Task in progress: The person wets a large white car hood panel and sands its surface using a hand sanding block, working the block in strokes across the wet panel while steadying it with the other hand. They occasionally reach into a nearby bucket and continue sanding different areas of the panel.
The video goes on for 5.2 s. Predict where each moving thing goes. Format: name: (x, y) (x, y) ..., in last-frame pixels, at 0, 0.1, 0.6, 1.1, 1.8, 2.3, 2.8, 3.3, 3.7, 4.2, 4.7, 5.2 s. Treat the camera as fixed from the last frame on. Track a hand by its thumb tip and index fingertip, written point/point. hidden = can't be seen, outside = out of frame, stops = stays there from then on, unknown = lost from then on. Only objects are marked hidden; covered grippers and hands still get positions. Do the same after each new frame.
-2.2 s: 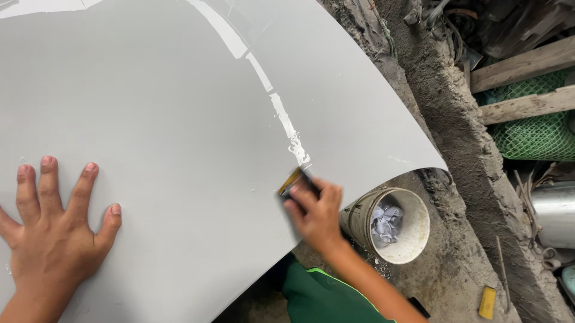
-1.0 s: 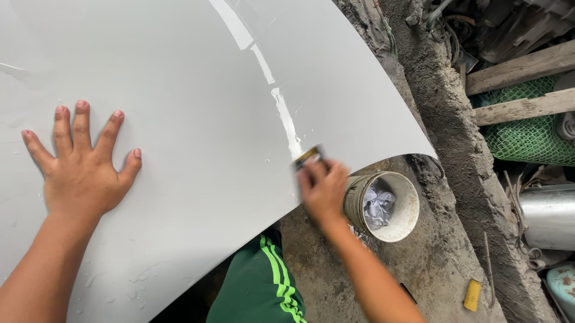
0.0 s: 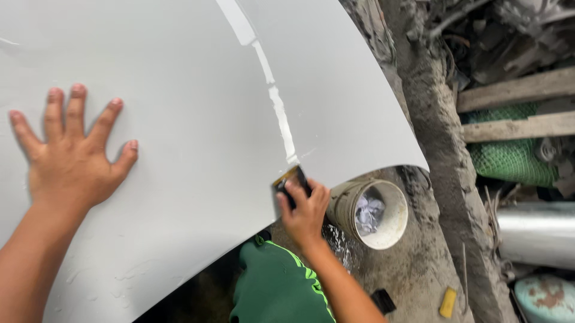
black and yellow sanding block: (291, 185) (331, 159) (377, 153) (384, 156) (371, 99) (329, 136) (336, 109) (362, 81) (388, 73) (343, 119) (319, 155) (334, 167)
left hand: (130, 144)/(114, 102) (130, 142)/(115, 101) (124, 147)/(105, 118) (117, 164)/(97, 126) (126, 155)/(107, 118) (125, 156)/(108, 117) (126, 156)/(111, 116) (129, 153)/(113, 114) (128, 154)/(112, 115) (126, 153)/(110, 113) (125, 150)/(109, 110) (118, 155)/(99, 117)
right hand: (287, 196)/(295, 186) (324, 170)/(333, 161) (369, 160)/(377, 159) (377, 162)/(386, 157) (366, 106)/(372, 102) (322, 147)/(329, 136) (326, 122)/(335, 111) (353, 86)/(363, 82) (381, 68)/(389, 70) (335, 128)/(343, 119) (314, 167)/(322, 157) (331, 172)/(339, 164)

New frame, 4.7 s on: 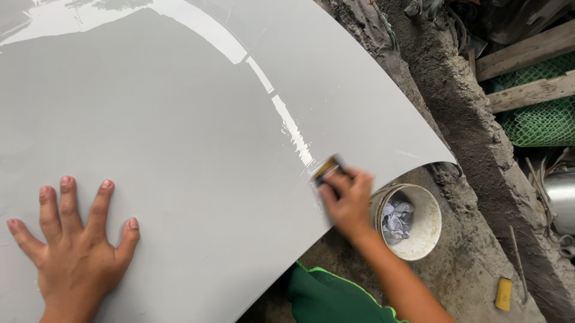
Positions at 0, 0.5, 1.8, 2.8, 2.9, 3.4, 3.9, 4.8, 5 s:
black and yellow sanding block: (330, 175) (349, 182) (451, 155) (458, 160) (449, 164) (438, 147) (440, 139) (376, 151) (429, 125)
left hand: (129, 224)/(107, 187) (127, 223)/(102, 190) (120, 229)/(94, 203) (121, 229)/(96, 196) (121, 228)/(94, 196) (119, 228)/(91, 197) (119, 224)/(91, 196) stops
right hand: (327, 189)/(334, 176) (346, 189)/(354, 179) (443, 148)/(453, 150) (450, 158)/(457, 160) (448, 160)/(455, 161) (434, 146)/(442, 145) (430, 139)/(437, 138) (369, 160)/(375, 161) (418, 122)/(425, 123)

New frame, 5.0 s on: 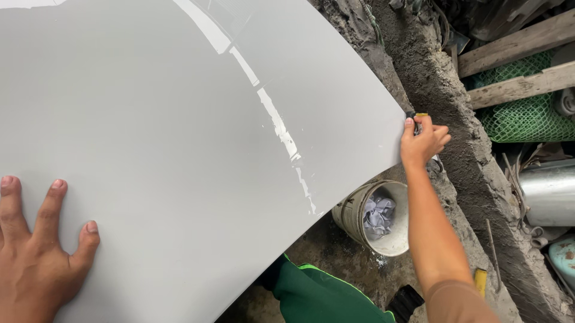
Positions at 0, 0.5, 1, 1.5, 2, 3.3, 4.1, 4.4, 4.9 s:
black and yellow sanding block: (416, 122) (384, 114) (329, 157) (343, 137) (356, 94) (307, 170) (233, 243) (350, 162) (257, 141)
left hand: (87, 225)/(56, 196) (86, 229)/(52, 192) (87, 226)/(55, 191) (90, 227)/(61, 185) (103, 219)/(73, 178) (123, 177)/(91, 138) (116, 184)/(87, 149) (117, 185)/(90, 149) (109, 180)/(93, 148)
right hand: (405, 119)/(412, 121) (377, 121)/(381, 133) (329, 163)/(335, 157) (339, 143)/(346, 136) (345, 98)/(355, 93) (292, 176)/(302, 166) (240, 253)/(239, 244) (331, 167)/(342, 162) (247, 153)/(257, 144)

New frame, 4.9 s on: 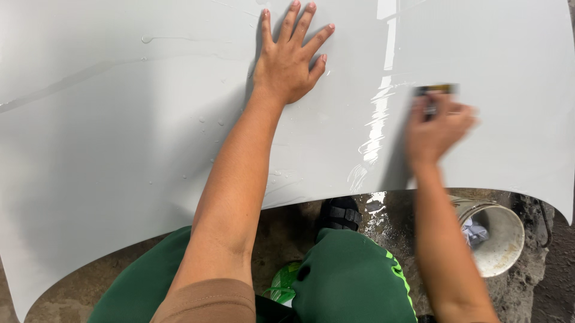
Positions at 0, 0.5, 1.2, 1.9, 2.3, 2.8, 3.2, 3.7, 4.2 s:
black and yellow sanding block: (434, 99) (370, 102) (475, 91) (498, 74) (459, 70) (514, 30) outside (532, 2) (559, 22)
left hand: (321, 56)/(330, 25) (321, 57)/(331, 25) (315, 65)/(324, 31) (302, 74)/(311, 41) (285, 82)/(290, 53) (295, 91)/(301, 63) (295, 90)/(301, 63) (296, 87)/(302, 60) (299, 84)/(309, 53)
right hand: (417, 103)/(430, 101) (364, 109)/(374, 103) (458, 102)/(469, 97) (483, 91)/(492, 82) (461, 83)/(473, 71) (512, 35)/(526, 28) (529, 3)/(543, 1) (521, 6)/(534, 3) (541, 26)/(553, 28)

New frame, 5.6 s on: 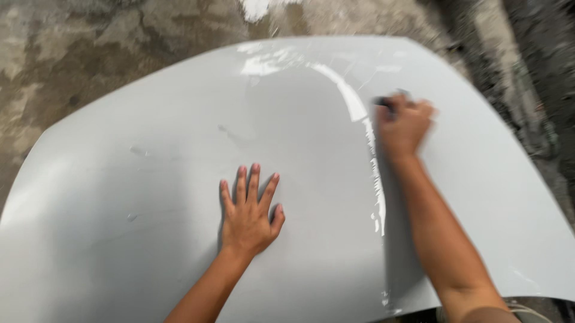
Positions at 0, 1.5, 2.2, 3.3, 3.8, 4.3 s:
black and yellow sanding block: (392, 105) (392, 83) (415, 55) hidden hidden hidden
left hand: (278, 207)/(274, 174) (308, 117)/(307, 83) (222, 151)/(212, 124) (227, 156)/(218, 128) stops
right hand: (384, 113)/(394, 107) (383, 82)/(392, 82) (399, 56)/(411, 54) unknown

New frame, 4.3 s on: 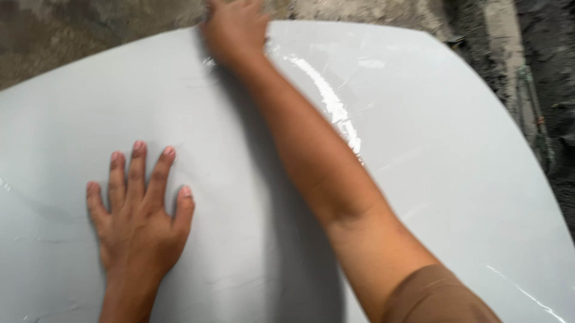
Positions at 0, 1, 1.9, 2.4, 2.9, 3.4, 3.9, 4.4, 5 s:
black and yellow sanding block: hidden (229, 40) (440, 65) (268, 80) (299, 78) (437, 72) (452, 73) (448, 101) (500, 108)
left hand: (185, 194)/(168, 152) (176, 191)/(161, 152) (177, 181)/(161, 141) (177, 176)/(161, 137) (178, 176)/(162, 136) (179, 180)/(163, 140) (176, 181)/(161, 141) stops

